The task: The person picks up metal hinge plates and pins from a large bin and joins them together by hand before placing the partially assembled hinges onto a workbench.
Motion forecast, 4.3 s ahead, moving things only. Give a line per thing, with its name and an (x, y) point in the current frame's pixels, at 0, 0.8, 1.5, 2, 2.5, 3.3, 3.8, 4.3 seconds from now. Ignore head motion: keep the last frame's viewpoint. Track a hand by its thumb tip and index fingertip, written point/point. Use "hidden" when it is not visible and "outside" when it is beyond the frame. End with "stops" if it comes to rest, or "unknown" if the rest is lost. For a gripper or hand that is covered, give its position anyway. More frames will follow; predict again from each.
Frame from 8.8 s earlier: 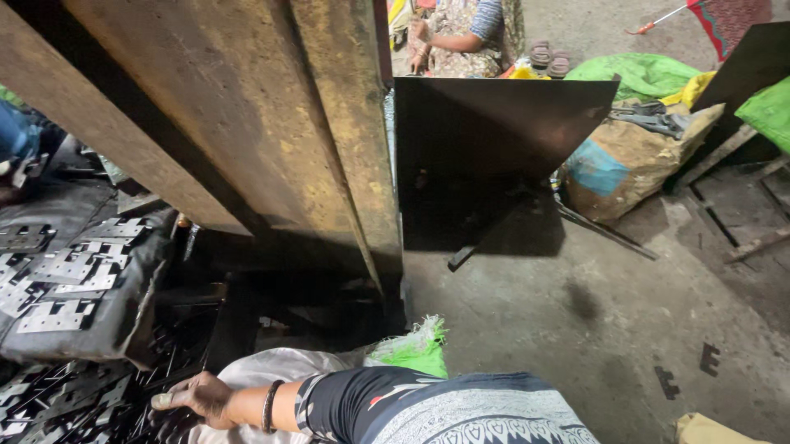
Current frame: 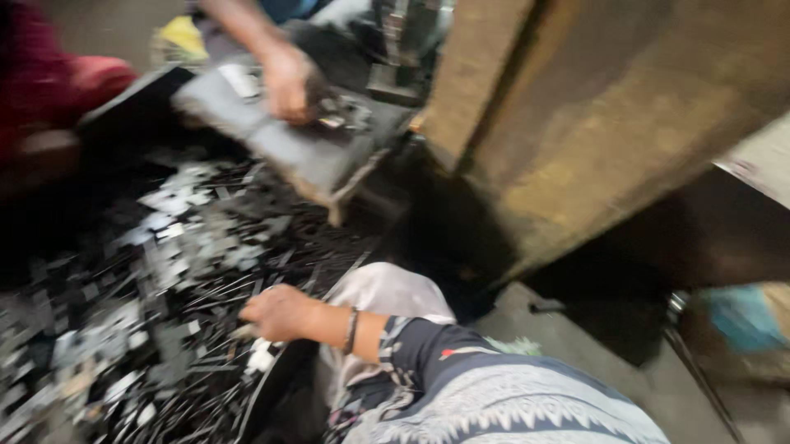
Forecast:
notched metal hinge plate: (260, 355) (260, 355) (260, 355) (271, 362) (222, 334) (241, 295) outside (279, 130)
notched metal hinge plate: hidden hidden hidden hidden outside outside (200, 437) (289, 122)
left hand: (251, 414)/(217, 403) (219, 434)/(186, 429) outside outside outside outside (170, 433)/(187, 406) outside
right hand: (239, 337)/(252, 321) (282, 316)/(273, 313) (297, 337)/(282, 324) (291, 350)/(277, 338) (242, 320)/(238, 306) (265, 288)/(259, 276) (205, 432)/(163, 430) (296, 127)/(273, 106)

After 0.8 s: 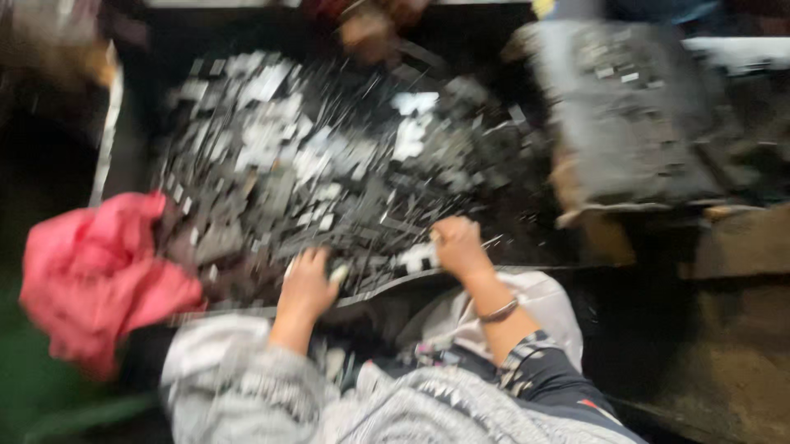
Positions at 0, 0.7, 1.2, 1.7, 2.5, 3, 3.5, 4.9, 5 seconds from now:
notched metal hinge plate: (417, 258) (417, 258) (405, 261) (416, 213) (442, 197) (347, 267) (596, 98) hidden hidden
notched metal hinge plate: hidden hidden hidden (256, 223) (234, 254) (348, 265) (600, 97) hidden hidden
left hand: (340, 273)/(325, 249) (260, 266)/(235, 249) (267, 240)/(248, 245) (282, 216)/(254, 211) (227, 222)/(239, 216) (332, 244)/(351, 236) (280, 262)/(256, 261) (243, 231)/(257, 225) (228, 234)/(241, 228)
right hand: (437, 236)/(432, 229) (432, 260)/(430, 241) (422, 265)/(418, 248) (429, 215)/(434, 203) (457, 207)/(458, 194) (357, 265)/(341, 239) (598, 105)/(605, 75) (400, 214)/(380, 205) (396, 219)/(376, 209)

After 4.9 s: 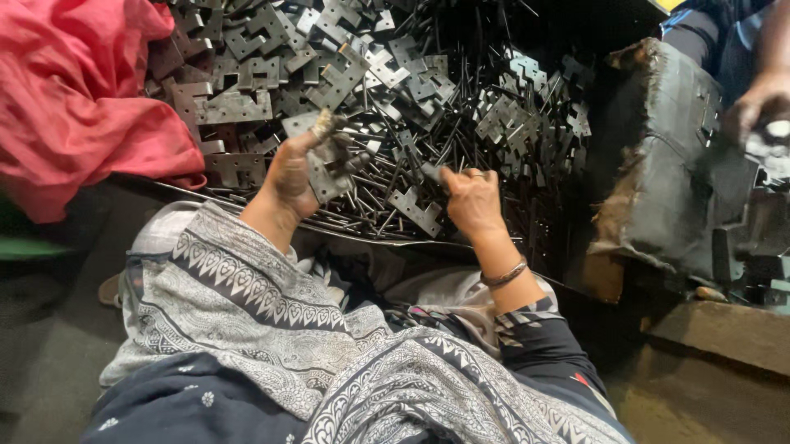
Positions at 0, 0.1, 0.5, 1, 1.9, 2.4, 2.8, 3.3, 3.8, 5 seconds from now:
notched metal hinge plate: (316, 155) (300, 149) (310, 183) (399, 166) (686, 192) (686, 192) (686, 192) (686, 192) hidden hidden
notched metal hinge plate: (434, 174) (427, 177) (437, 170) (413, 172) (694, 195) (694, 195) (694, 195) (694, 195) hidden hidden
notched metal hinge plate: (416, 210) (416, 210) (416, 210) (416, 210) (416, 210) (404, 210) (514, 198) (403, 177) (624, 161) (697, 210)
notched metal hinge plate: hidden hidden hidden hidden (355, 88) (375, 158) (308, 83) (397, 168) (624, 157) (690, 207)
left hand: (329, 124)/(343, 126) (306, 117)/(321, 118) (323, 132)/(335, 137) (417, 165)/(418, 155) (348, 97)/(340, 81) (382, 170)/(370, 150) (345, 103)/(344, 92) (396, 156)/(406, 165) (336, 135)/(333, 134) (387, 185)/(391, 167)
right hand: (457, 187)/(445, 168) (450, 189)/(437, 169) (449, 174)/(450, 154) (444, 184)/(443, 149) (484, 200)/(493, 196) (421, 224)/(427, 202) (519, 191)/(532, 173) (407, 221)/(401, 177) (617, 189)/(647, 163) (489, 136)/(501, 116)

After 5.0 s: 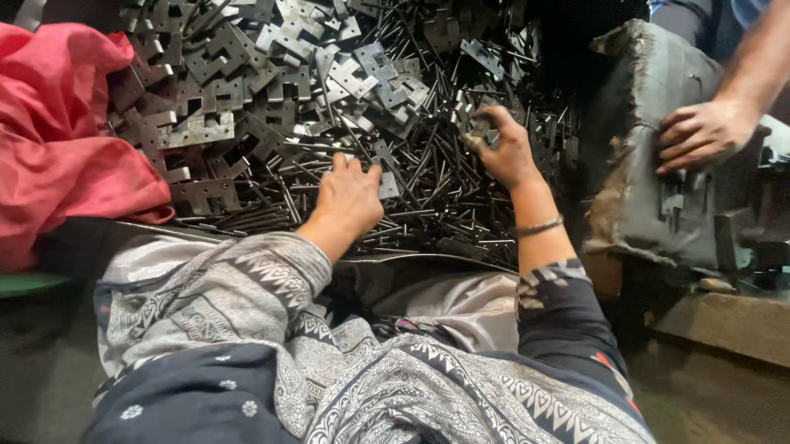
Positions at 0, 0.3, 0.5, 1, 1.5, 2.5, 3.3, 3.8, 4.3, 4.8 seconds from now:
notched metal hinge plate: (384, 185) (378, 184) (357, 156) (400, 161) (708, 171) (685, 191) hidden hidden hidden hidden
notched metal hinge plate: (472, 126) (522, 174) (503, 183) (409, 168) (717, 175) (696, 194) hidden hidden hidden hidden
notched metal hinge plate: hidden hidden hidden hidden hidden (364, 141) (505, 138) (692, 179) (693, 198) hidden
notched metal hinge plate: hidden hidden hidden hidden hidden (516, 157) (505, 157) (697, 183) (699, 201) hidden
notched metal hinge plate: hidden hidden hidden hidden hidden hidden hidden hidden (269, 119) (324, 156)
left hand: (366, 195)/(369, 176) (375, 192)/(376, 180) (376, 160)/(386, 153) (414, 171)/(411, 161) (358, 117)/(357, 104) (350, 139)/(359, 130) (398, 183)/(392, 145) (354, 174)/(352, 137) (308, 125)/(306, 110) (349, 157)/(344, 127)
right hand: (466, 136)/(476, 115) (555, 150)/(550, 150) (515, 173)/(513, 150) (419, 196)/(415, 169) (716, 188)/(723, 175) (517, 169)/(521, 146) (521, 163)/(510, 136) (661, 162)/(679, 138) (390, 173)/(386, 132) (385, 170)/(377, 126)

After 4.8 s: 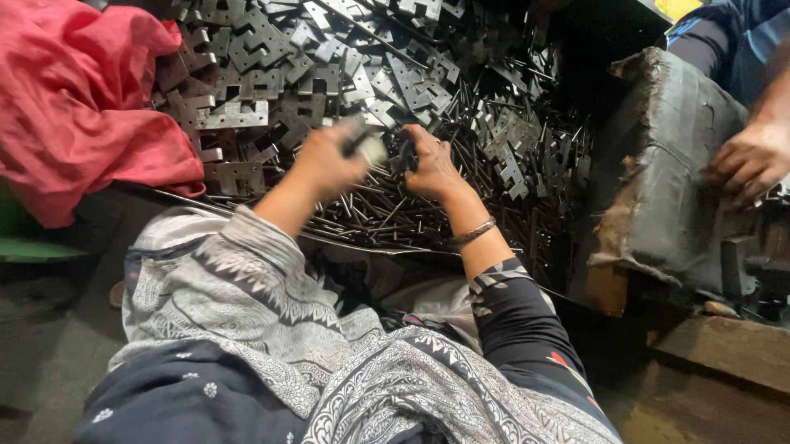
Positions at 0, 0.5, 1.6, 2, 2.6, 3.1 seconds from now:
notched metal hinge plate: (358, 138) (371, 165) (698, 165) (775, 215) stops
notched metal hinge plate: (402, 154) (434, 179) (700, 172) outside stops
notched metal hinge plate: hidden hidden hidden hidden (526, 194) (447, 194)
left hand: (375, 153)/(373, 125) (356, 182)/(368, 167) (341, 128)/(352, 104) (360, 112)/(367, 105) (362, 127)/(359, 117) (363, 124)/(369, 113)
right hand: (407, 172)/(403, 129) (425, 190)/(423, 172) (630, 201)/(665, 177) (655, 203)/(677, 186) (514, 199)/(530, 188) (446, 195)/(453, 187)

